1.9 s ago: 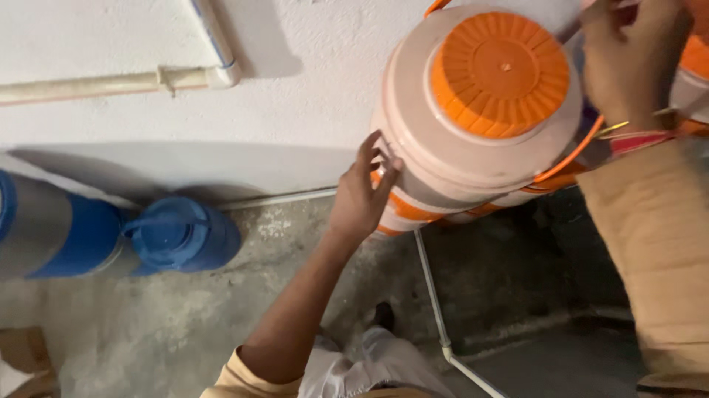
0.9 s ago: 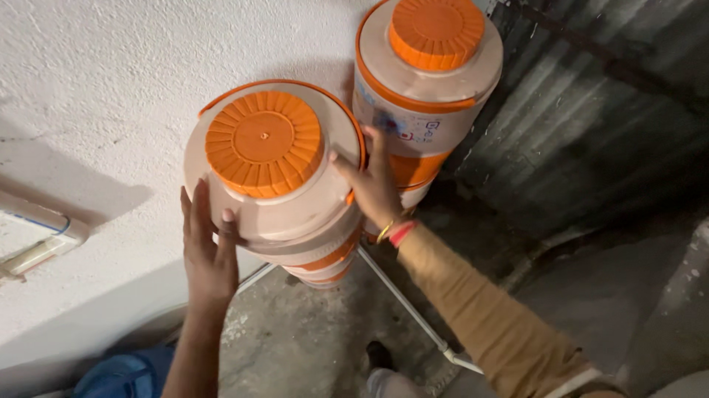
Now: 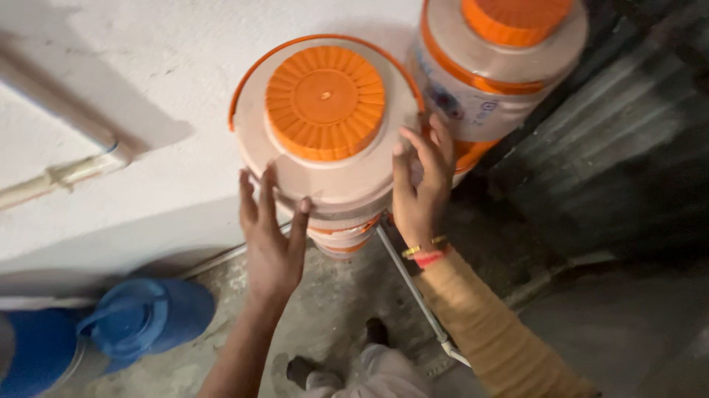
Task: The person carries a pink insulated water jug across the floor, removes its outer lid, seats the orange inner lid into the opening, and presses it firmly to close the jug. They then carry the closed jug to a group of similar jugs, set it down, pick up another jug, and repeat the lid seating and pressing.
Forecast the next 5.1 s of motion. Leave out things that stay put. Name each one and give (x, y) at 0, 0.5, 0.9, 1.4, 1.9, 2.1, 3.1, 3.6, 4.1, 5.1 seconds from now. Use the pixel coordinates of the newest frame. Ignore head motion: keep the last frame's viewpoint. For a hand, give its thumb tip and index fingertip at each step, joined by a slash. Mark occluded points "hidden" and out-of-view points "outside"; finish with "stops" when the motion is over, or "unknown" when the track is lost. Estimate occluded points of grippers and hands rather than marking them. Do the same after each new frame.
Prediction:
left hand: (306, 203)/(267, 165) (304, 218)/(253, 183) (259, 298)/(195, 283) outside outside outside outside outside outside unknown
right hand: (397, 149)/(405, 131) (368, 205)/(367, 184) (293, 283)/(283, 270) outside outside outside outside outside outside unknown

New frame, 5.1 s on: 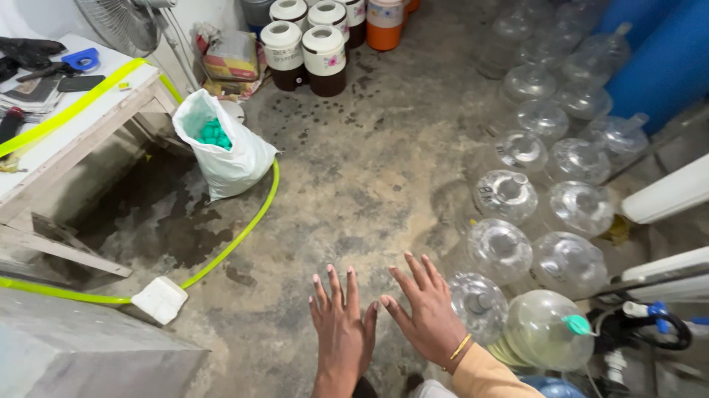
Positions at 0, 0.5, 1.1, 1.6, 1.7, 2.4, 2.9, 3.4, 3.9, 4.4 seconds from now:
left hand: (375, 306)/(347, 271) (385, 213)/(361, 184) (389, 111)/(366, 85) (374, 65)/(359, 45) (372, 57)/(357, 39) (394, 11)/outside outside outside outside outside
right hand: (387, 302)/(393, 268) (385, 204)/(390, 182) (390, 106)/(394, 81) (371, 61)/(380, 41) (371, 55)/(381, 36) outside outside outside outside outside

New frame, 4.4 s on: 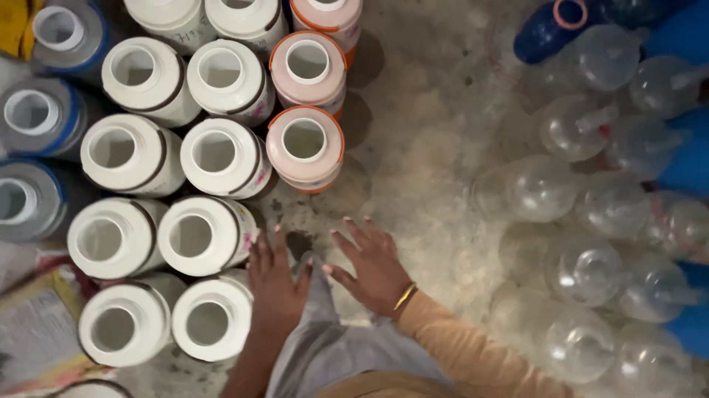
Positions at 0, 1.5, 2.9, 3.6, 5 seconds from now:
pink and orange insulated water jug: (306, 149) (309, 158) (356, 169) (428, 171) outside
left hand: (311, 264)/(276, 227) (300, 191)/(280, 170) (366, 188)/(353, 174) (386, 172)/(384, 152) outside
right hand: (329, 272)/(336, 233) (324, 160)/(351, 136) (387, 179)/(397, 159) (535, 182)/(470, 152) outside

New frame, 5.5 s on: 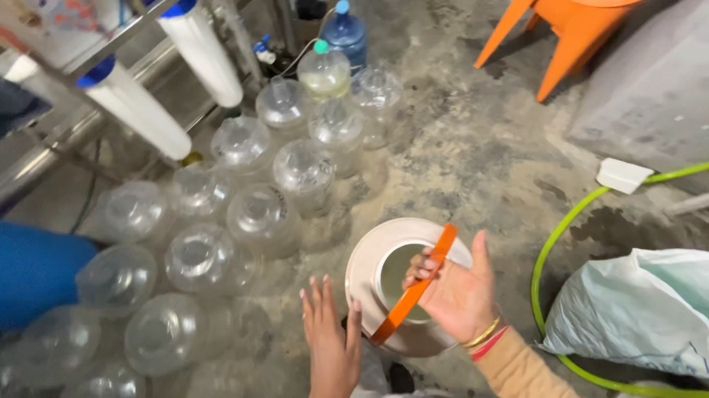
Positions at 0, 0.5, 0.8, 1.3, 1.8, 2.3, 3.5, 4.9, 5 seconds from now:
pink and orange insulated water jug: (408, 285) (448, 192) (486, 142) (525, 47) outside outside outside outside outside
left hand: (357, 309)/(324, 282) (395, 212)/(375, 190) (422, 172)/(406, 149) (459, 80)/(442, 68) (471, 38)/(462, 23) outside outside outside outside
right hand: (485, 230)/(434, 256) (539, 156)/(483, 171) (548, 112)/(505, 121) (581, 23)/(542, 28) outside outside outside outside outside

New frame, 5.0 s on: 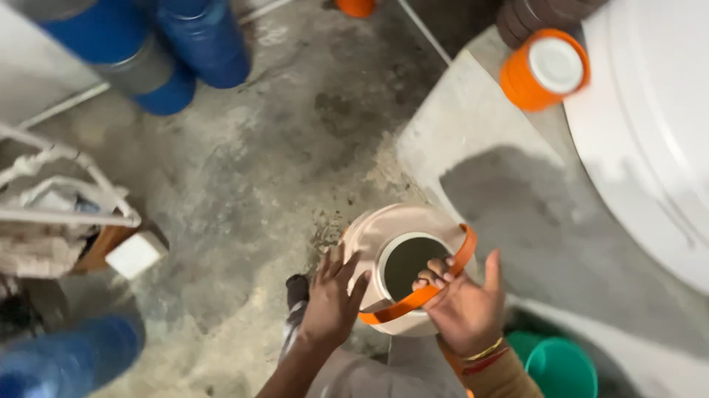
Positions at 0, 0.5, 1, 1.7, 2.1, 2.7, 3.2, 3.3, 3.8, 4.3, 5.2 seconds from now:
pink and orange insulated water jug: (405, 268) (427, 255) (380, 241) (347, 233) (349, 234) (344, 241) (347, 249) stops
left hand: (367, 275)/(357, 252) (404, 314)/(394, 300) (419, 313)/(398, 302) (368, 280)/(348, 268) (381, 273)/(367, 253) (354, 269)/(357, 267) (365, 295)/(366, 293) (367, 295)/(369, 293) (337, 266)/(322, 260) (348, 259)/(327, 245) (425, 179)/(403, 148)
right hand: (495, 249)/(454, 266) (455, 225)/(451, 243) (409, 225)/(402, 234) (365, 225)/(365, 233) (375, 239)/(384, 230) (360, 239)/(374, 218) (382, 264)/(387, 232) (384, 262)/(384, 231) (379, 238)/(379, 221) (368, 233)/(376, 214) (498, 160)/(508, 142)

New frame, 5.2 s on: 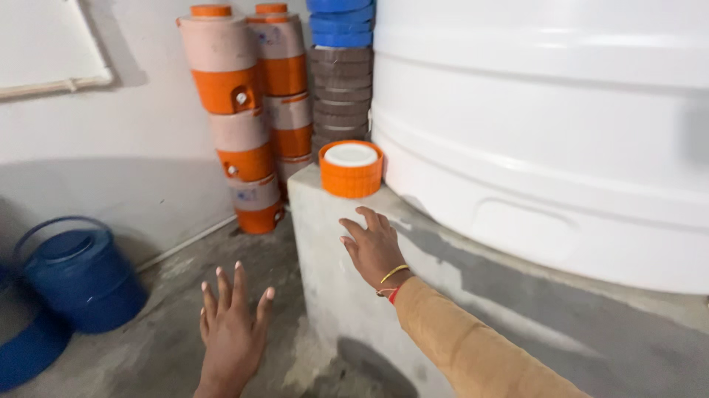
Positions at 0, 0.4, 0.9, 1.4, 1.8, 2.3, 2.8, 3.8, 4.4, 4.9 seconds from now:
round ribbed orange lid: (351, 158) (351, 158) (348, 159) (240, 269) outside outside (306, 376) outside outside outside
left hand: (270, 293)/(235, 267) (284, 278)/(253, 254) (281, 286)/(252, 261) (199, 320)/(209, 318) outside outside outside outside outside outside
right hand: (341, 241)/(339, 219) (348, 180)/(347, 148) (356, 172)/(348, 165) (286, 298)/(277, 285) outside/(266, 381) (309, 388)/(319, 368) (315, 369)/(322, 361) outside outside outside

